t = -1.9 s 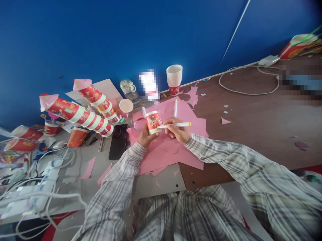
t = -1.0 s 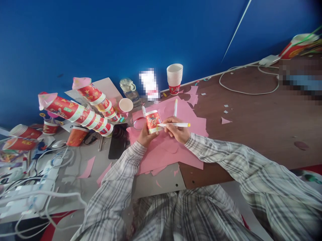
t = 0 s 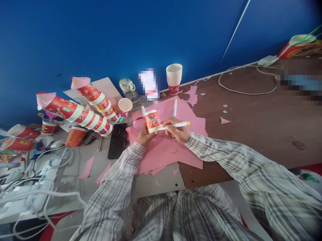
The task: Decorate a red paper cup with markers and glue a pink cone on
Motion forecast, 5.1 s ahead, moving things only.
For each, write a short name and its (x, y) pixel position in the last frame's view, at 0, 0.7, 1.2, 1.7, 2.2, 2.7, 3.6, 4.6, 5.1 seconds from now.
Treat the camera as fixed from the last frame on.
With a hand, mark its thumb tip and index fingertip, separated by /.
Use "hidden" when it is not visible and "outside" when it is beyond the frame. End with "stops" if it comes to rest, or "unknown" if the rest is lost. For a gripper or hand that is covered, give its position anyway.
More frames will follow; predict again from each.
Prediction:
white marker with yellow end: (174, 126) (174, 124) (174, 124) (173, 124) (175, 123) (175, 122) (176, 120) (175, 121) (176, 119)
right hand: (167, 126)/(163, 127) (167, 125)/(163, 126) (167, 124)/(164, 125) (167, 123)/(164, 125) (167, 123)/(165, 125) (168, 122)/(165, 124) (169, 121)/(167, 124) stops

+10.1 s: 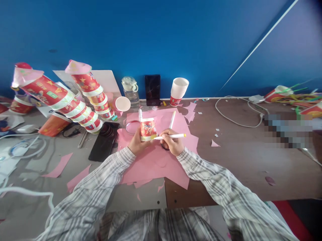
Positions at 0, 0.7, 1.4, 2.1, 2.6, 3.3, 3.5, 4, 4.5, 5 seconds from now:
right hand: (163, 134)/(162, 137) (163, 136)/(160, 136) (163, 135)/(160, 132) (163, 133)/(160, 129) (164, 133)/(160, 129) (163, 134)/(159, 131) (162, 135)/(158, 132) (162, 135)/(159, 132) (162, 137)/(158, 135) (163, 135)/(160, 132)

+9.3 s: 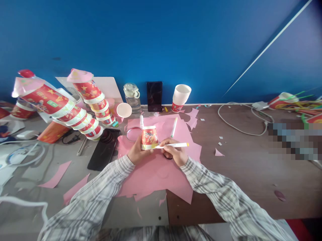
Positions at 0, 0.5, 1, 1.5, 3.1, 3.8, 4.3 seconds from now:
white marker with yellow end: (172, 146) (171, 147) (172, 147) (171, 149) (172, 147) (176, 141) (174, 144)
left hand: (154, 151)/(150, 135) (153, 151)/(149, 136) (152, 150)/(149, 136) (151, 149)/(148, 135) (151, 148)/(150, 134) (149, 146)/(148, 133) (149, 146)/(148, 133)

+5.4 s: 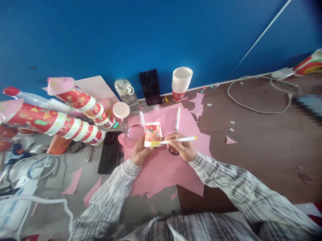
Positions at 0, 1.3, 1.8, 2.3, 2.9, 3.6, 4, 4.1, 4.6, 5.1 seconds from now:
white marker with yellow end: (179, 140) (178, 141) (180, 140) (179, 141) (177, 144) (177, 142) (176, 147) stops
left hand: (153, 148)/(151, 132) (152, 147)/(151, 132) (150, 147)/(152, 134) (147, 144)/(149, 131) (151, 144)/(151, 132) (151, 144)/(151, 132) (151, 143)/(151, 133) stops

